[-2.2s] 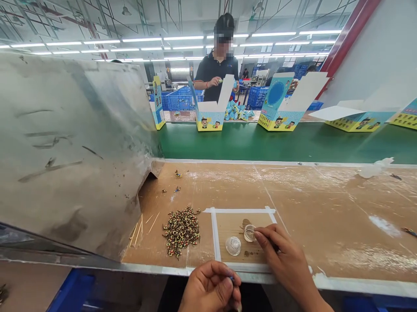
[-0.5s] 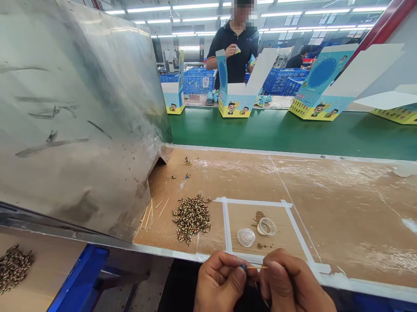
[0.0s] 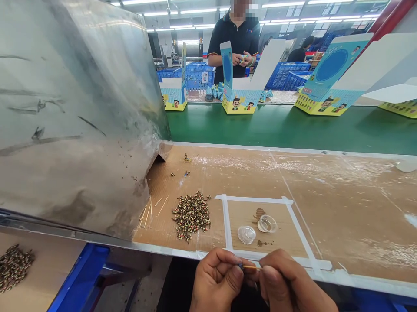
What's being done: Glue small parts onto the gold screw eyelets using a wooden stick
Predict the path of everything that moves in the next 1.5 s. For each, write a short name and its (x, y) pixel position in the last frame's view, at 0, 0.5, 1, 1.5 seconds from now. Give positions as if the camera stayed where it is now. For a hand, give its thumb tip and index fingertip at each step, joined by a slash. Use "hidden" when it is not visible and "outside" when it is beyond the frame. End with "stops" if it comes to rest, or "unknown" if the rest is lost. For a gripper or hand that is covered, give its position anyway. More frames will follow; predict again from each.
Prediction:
small blue part: (240, 265) (234, 264) (223, 265) (162, 274)
left hand: (244, 270)/(240, 268) (236, 265)/(233, 261) (224, 270)/(224, 268) (166, 274)/(164, 273)

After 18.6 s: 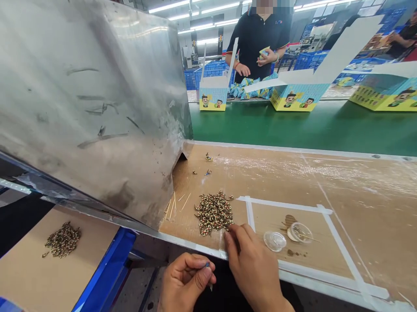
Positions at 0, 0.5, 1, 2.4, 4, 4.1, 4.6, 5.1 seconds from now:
small blue part: (207, 265) (214, 254) (224, 267) (241, 297) (244, 298) (244, 297) (243, 294) (249, 307)
gold screw eyelet: hidden hidden (229, 267) (246, 296) (252, 303) (253, 300) (250, 294) (256, 308)
left hand: (214, 269)/(206, 272) (217, 252)/(215, 253) (230, 269)/(227, 271) (241, 294)/(243, 302) (251, 303)/(244, 304) (249, 306)/(245, 299) (242, 299)/(245, 300) (249, 305)/outside
right hand: (232, 231)/(227, 231) (233, 239)/(229, 247) (234, 273)/(230, 279) (252, 298)/(249, 305) (262, 304)/(255, 311) (261, 301)/(254, 308) (254, 300)/(250, 311) (262, 304)/outside

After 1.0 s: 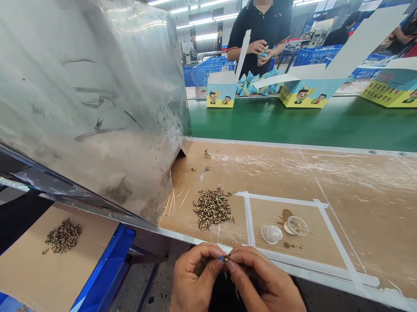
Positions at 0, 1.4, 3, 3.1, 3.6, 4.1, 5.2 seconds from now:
small blue part: (222, 258) (238, 286) (241, 287) (241, 286) (240, 284) (246, 296) (246, 293)
gold screw eyelet: (227, 258) (242, 284) (248, 291) (249, 289) (246, 283) (252, 296) (251, 292)
left hand: (227, 259)/(224, 262) (237, 283)/(240, 291) (247, 291)/(241, 293) (245, 294)/(241, 288) (239, 288)/(241, 289) (245, 293)/(246, 309) (241, 293)/outside
right hand: (231, 264)/(227, 269) (248, 287)/(245, 293) (258, 292)/(250, 298) (257, 290)/(250, 295) (250, 289)/(246, 299) (258, 292)/outside (258, 291)/outside

